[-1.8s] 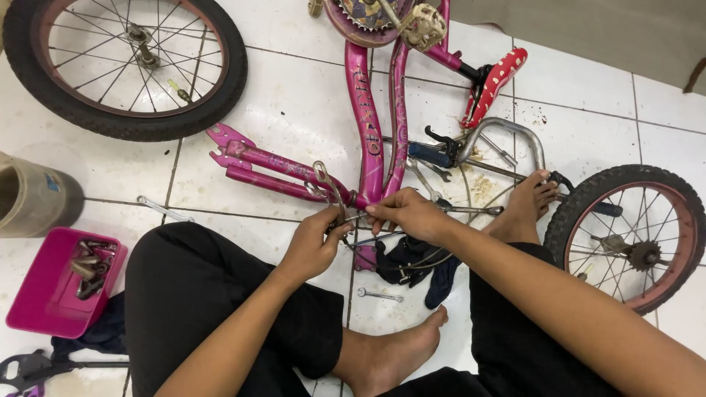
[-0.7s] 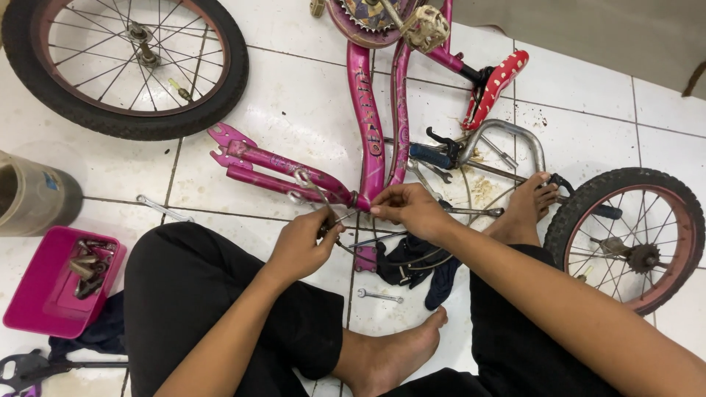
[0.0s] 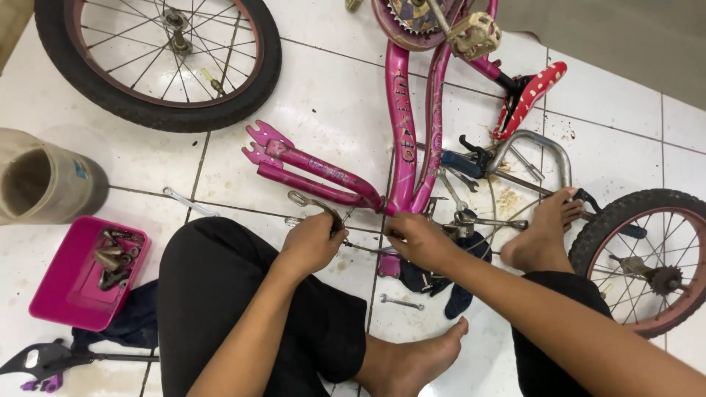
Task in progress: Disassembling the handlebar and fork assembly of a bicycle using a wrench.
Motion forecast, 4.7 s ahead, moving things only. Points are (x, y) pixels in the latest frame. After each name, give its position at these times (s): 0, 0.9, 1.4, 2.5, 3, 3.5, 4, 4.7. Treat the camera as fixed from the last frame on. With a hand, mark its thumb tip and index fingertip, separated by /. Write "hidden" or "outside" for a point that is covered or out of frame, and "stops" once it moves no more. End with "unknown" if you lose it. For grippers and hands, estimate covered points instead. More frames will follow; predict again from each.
metal brake caliper with cable: (324, 208) (325, 203) (330, 203) (338, 210) (339, 213) (337, 212) (334, 224) (336, 228)
left hand: (344, 232)/(336, 238) (343, 231)/(336, 227) (349, 229)/(342, 225) (355, 225)/(346, 237) (357, 224)/(346, 241) (357, 226)/(345, 239) (353, 240)/(342, 253) (355, 248)/(342, 257)
right hand: (393, 241)/(387, 236) (405, 232)/(403, 232) (415, 212)/(410, 195) (397, 220)/(387, 199) (386, 227)/(380, 189) (375, 215)/(384, 201) (363, 232)/(362, 223) (358, 243)/(359, 237)

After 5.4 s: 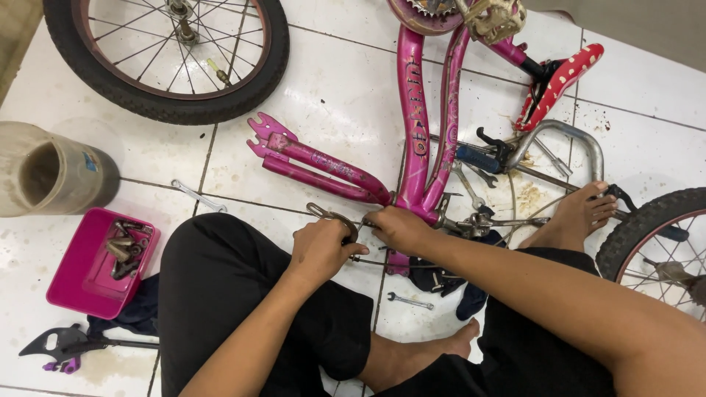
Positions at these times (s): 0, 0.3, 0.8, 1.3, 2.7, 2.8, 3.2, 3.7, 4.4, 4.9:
metal brake caliper with cable: (342, 221) (343, 215) (345, 206) (345, 213) (347, 209) (345, 208) (345, 208) (353, 204) (358, 205) (352, 196)
left hand: (361, 250)/(349, 248) (362, 238)/(352, 237) (369, 229)/(358, 227) (370, 234)/(358, 226) (375, 225)/(366, 223) (374, 226)/(367, 222) (358, 231)/(359, 222) (353, 219)/(366, 212) (360, 215)/(373, 209) (359, 210)/(355, 200)
right hand: (374, 234)/(372, 229) (384, 229)/(396, 225) (389, 215)/(387, 200) (393, 215)/(386, 196) (394, 218)/(387, 199) (393, 218)/(387, 198) (397, 217)/(391, 183) (399, 212)/(399, 190) (395, 213)/(398, 193) (393, 214)/(395, 196)

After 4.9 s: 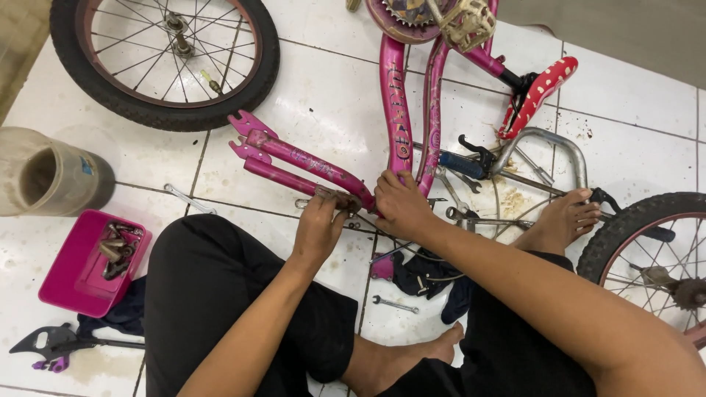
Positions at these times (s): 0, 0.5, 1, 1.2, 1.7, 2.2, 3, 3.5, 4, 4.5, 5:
metal brake caliper with cable: (340, 200) (335, 198) (337, 201) (331, 199) (331, 196) (331, 196) (325, 193) (328, 193) (327, 193) (328, 193) (337, 199)
left hand: (346, 214)/(342, 204) (346, 214)/(341, 198) (360, 218)/(342, 189) (341, 197)/(350, 191) (350, 190)/(356, 198) (350, 188)/(353, 197) (355, 176)/(353, 179) (357, 176)/(355, 179) (359, 177)/(353, 171) (359, 177)/(353, 171) (357, 181)/(348, 178)
right hand: (381, 218)/(383, 201) (381, 220)/(381, 200) (383, 220)/(382, 200) (382, 220)/(381, 200) (379, 218)/(378, 197) (396, 215)/(390, 196) (361, 233)/(360, 222) (350, 229)/(354, 228) (348, 227)/(347, 222) (350, 228)/(350, 225) (373, 174)/(373, 169)

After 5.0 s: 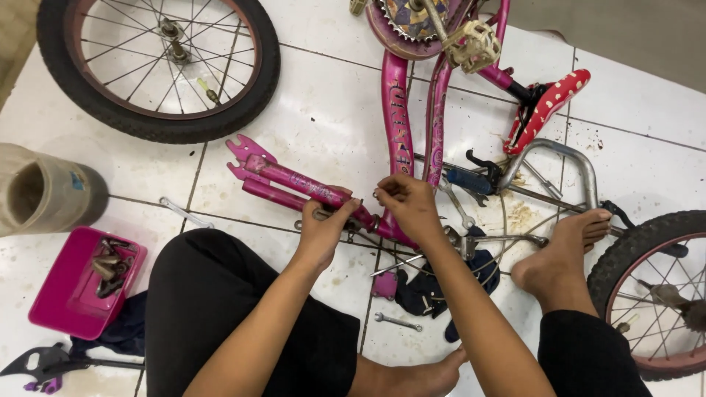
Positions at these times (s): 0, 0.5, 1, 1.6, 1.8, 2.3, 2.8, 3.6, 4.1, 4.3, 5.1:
metal brake caliper with cable: (340, 221) (346, 222) (350, 222) (349, 222) (349, 222) (350, 221) (349, 215) (358, 224) (360, 226) (360, 224) (354, 222)
left hand: (361, 202)/(352, 198) (362, 208)/(354, 202) (366, 205)/(356, 197) (365, 204)/(355, 196) (365, 203)/(355, 197) (365, 201)/(352, 207) (364, 238)/(362, 182) (337, 209)/(347, 192) (339, 211)/(347, 200) (332, 215)/(348, 201) (331, 220)/(344, 200)
right hand: (377, 192)/(378, 187) (367, 200)/(364, 196) (380, 204)/(369, 194) (380, 228)/(366, 213) (376, 234)/(368, 216) (372, 235)/(361, 197) (361, 253)/(359, 201) (349, 227)/(364, 198) (349, 225)/(364, 198) (352, 225)/(363, 197) (362, 238)/(367, 228)

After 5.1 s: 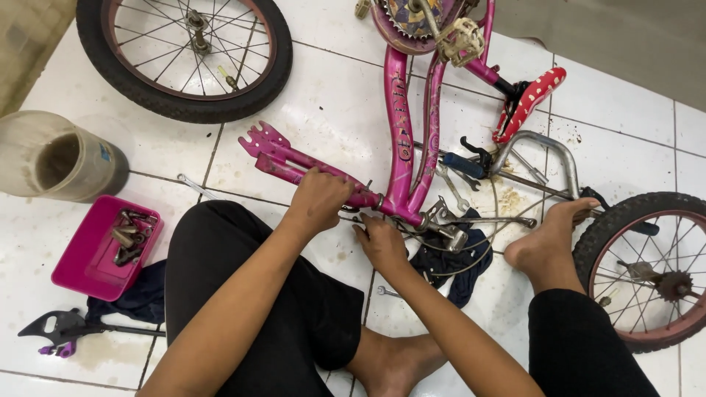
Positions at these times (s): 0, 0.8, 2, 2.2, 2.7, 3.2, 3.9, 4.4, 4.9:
left hand: (328, 209)/(341, 191) (330, 221)/(333, 201) stops
right hand: (358, 226)/(362, 218) (410, 231)/(412, 222) (374, 189)/(370, 186) (374, 190)/(370, 186) (373, 191)/(366, 183) (373, 189)/(369, 186) (366, 188)/(371, 190) (371, 175)/(379, 190) (375, 169)/(380, 202)

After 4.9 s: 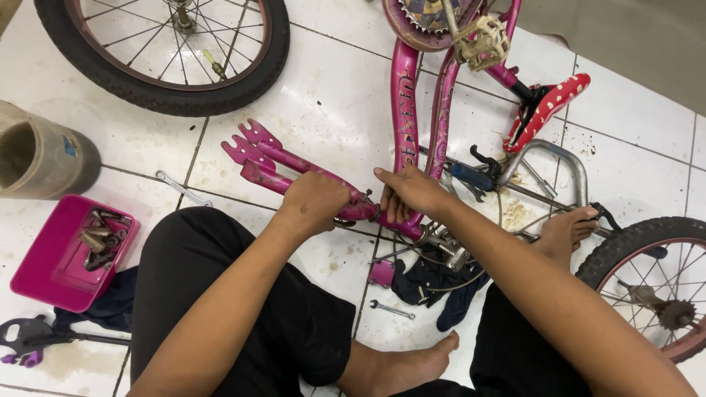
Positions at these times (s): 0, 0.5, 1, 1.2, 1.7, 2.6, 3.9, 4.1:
right hand: (377, 173)/(381, 208) (375, 173)/(373, 179) (373, 170)/(373, 197) (371, 173)/(369, 181) (382, 151)/(379, 200) (374, 189)/(370, 175) (364, 196)/(365, 193) (366, 201)/(363, 196)

